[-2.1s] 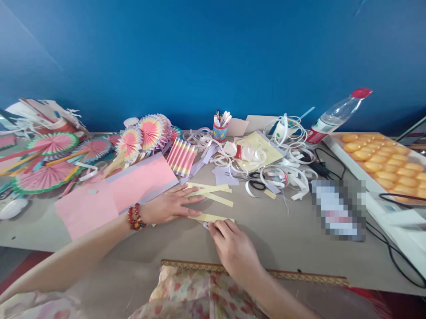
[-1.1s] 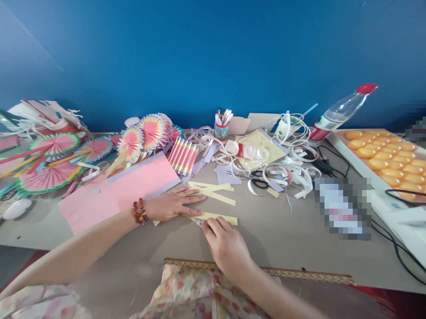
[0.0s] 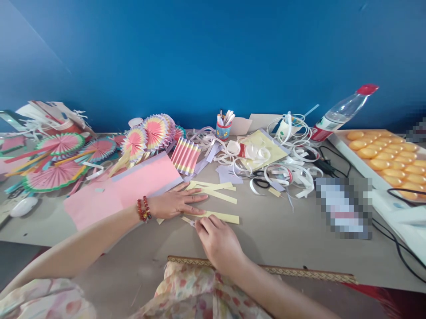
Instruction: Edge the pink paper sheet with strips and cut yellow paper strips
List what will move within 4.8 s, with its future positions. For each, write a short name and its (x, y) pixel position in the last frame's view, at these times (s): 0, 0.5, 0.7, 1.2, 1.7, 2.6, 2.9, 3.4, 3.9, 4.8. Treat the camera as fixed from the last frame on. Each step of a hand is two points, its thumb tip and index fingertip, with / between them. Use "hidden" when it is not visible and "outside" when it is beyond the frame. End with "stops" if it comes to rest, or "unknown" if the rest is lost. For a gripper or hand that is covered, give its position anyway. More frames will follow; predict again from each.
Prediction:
small craft knife: (193, 223) (220, 246) (240, 239) (255, 236) (259, 234) (261, 229) (261, 228) (260, 228) (259, 222) (249, 222)
left hand: (186, 207)/(207, 213) (205, 218)/(206, 209) (208, 216)/(208, 211) (209, 205)/(209, 209) (208, 201)/(205, 205) (209, 204)/(211, 205) (210, 209)/(216, 210) (220, 205)/(213, 196) (219, 211)/(222, 210) (226, 249)/(237, 213)
right hand: (203, 230)/(197, 223) (236, 252)/(223, 246) (258, 249)/(242, 238) (273, 245)/(256, 235) (277, 245)/(261, 233) (279, 240)/(264, 229) (279, 241)/(264, 228) (278, 240)/(264, 229) (275, 234)/(262, 224) (265, 228)/(251, 221)

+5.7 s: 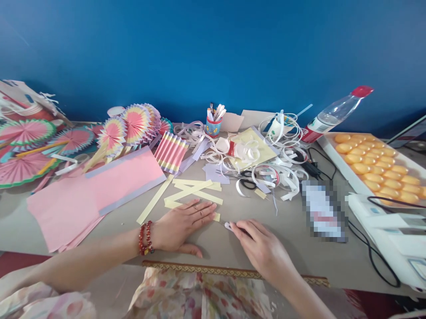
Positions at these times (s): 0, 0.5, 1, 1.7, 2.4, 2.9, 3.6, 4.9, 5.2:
small craft knife: (228, 226) (221, 225) (219, 224) (210, 223) (206, 221) (197, 217) (190, 216) (178, 214) (177, 214)
left hand: (202, 259)/(219, 215) (203, 259)/(218, 214) (193, 252)/(209, 211) unknown
right hand: (242, 233)/(229, 225) (233, 232)/(223, 224) (231, 232)/(220, 224) (222, 231)/(212, 223) (217, 229)/(208, 223) (206, 226)/(197, 219) (198, 225)/(191, 218) (187, 222)/(180, 215) (187, 220)/(181, 216)

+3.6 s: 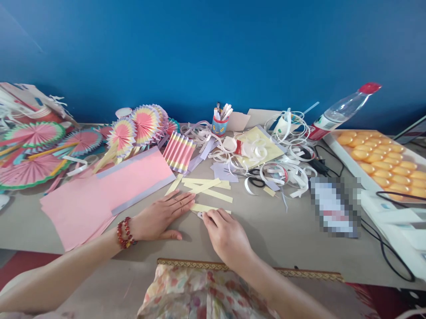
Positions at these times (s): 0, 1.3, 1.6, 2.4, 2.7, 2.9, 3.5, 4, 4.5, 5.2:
small craft knife: (201, 214) (189, 213) (189, 213) (187, 212) (183, 216) (194, 238) (235, 238) (237, 239) (245, 246) (249, 226)
folded yellow paper strip: (206, 208) (206, 209) (204, 208) (204, 209) (205, 208) (206, 209) (212, 203) (212, 208) (191, 212) (207, 213)
yellow paper strip: (200, 188) (200, 188) (200, 188) (200, 188) (200, 188) (200, 188) (200, 188) (211, 181) stops
left hand: (184, 240)/(197, 203) (174, 230)/(189, 204) (169, 199)/(189, 201) (173, 206)/(190, 204) (176, 208)/(190, 206) (187, 210)/(191, 202) (196, 198)/(193, 199) (198, 195)/(197, 198) (204, 203)/(200, 203) (214, 221)/(219, 212)
right hand: (210, 224)/(202, 216) (198, 220)/(192, 213) (198, 219)/(192, 214) (196, 218)/(190, 213) (193, 223)/(187, 218) (206, 244)/(198, 236) (255, 248)/(237, 239) (255, 248)/(238, 239) (266, 257)/(249, 245) (266, 235)/(252, 227)

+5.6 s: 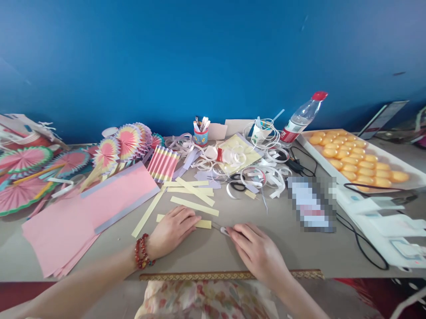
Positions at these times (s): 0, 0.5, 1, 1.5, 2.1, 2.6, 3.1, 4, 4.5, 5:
small craft knife: (224, 230) (223, 231) (222, 231) (218, 232) (211, 232) (206, 232) (199, 231) (189, 231) (187, 230) (178, 230)
left hand: (196, 225)/(201, 220) (198, 272)/(211, 225) (197, 273)/(211, 225) unknown
right hand: (239, 236)/(228, 233) (236, 237)/(226, 230) (236, 238)/(223, 232) (231, 240)/(219, 232) (224, 239)/(213, 233) (218, 240)/(208, 233) (210, 239)/(203, 233) (199, 238)/(192, 232) (198, 239)/(190, 230) (187, 236)/(180, 231)

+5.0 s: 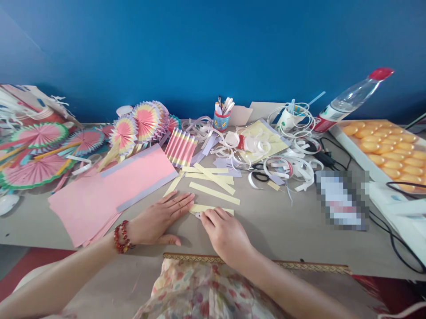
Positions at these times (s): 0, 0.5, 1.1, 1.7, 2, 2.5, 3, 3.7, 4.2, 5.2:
small craft knife: (199, 215) (196, 215) (194, 215) (186, 220) (223, 234) (263, 209) (267, 209) (256, 235) (259, 214) (254, 219)
folded yellow paper strip: (205, 209) (205, 208) (206, 209) (207, 209) (211, 209) (217, 203) (217, 204) (214, 215) (217, 213) (209, 215)
right hand: (209, 222)/(201, 217) (206, 221)/(198, 216) (204, 221)/(197, 216) (196, 228)/(190, 222) (240, 241)/(228, 234) (278, 221)/(268, 210) (280, 223)/(272, 210) (275, 239)/(257, 235) (279, 221)/(262, 213) (271, 224)/(255, 218)

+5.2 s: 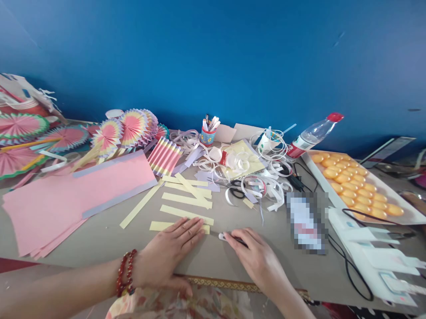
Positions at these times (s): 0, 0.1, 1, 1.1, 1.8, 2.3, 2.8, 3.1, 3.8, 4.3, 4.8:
small craft knife: (223, 236) (223, 235) (222, 237) (220, 237) (216, 238) (212, 238) (209, 237) (203, 237) (200, 237) (190, 236) (189, 236)
right hand: (238, 242)/(225, 235) (238, 242)/(225, 235) (236, 245)/(222, 237) (236, 245)/(222, 237) (233, 246)/(218, 238) (228, 246)/(215, 238) (224, 246)/(209, 239) (216, 246)/(204, 240) (212, 245)/(201, 239) (200, 244)/(191, 240) (198, 243)/(190, 238)

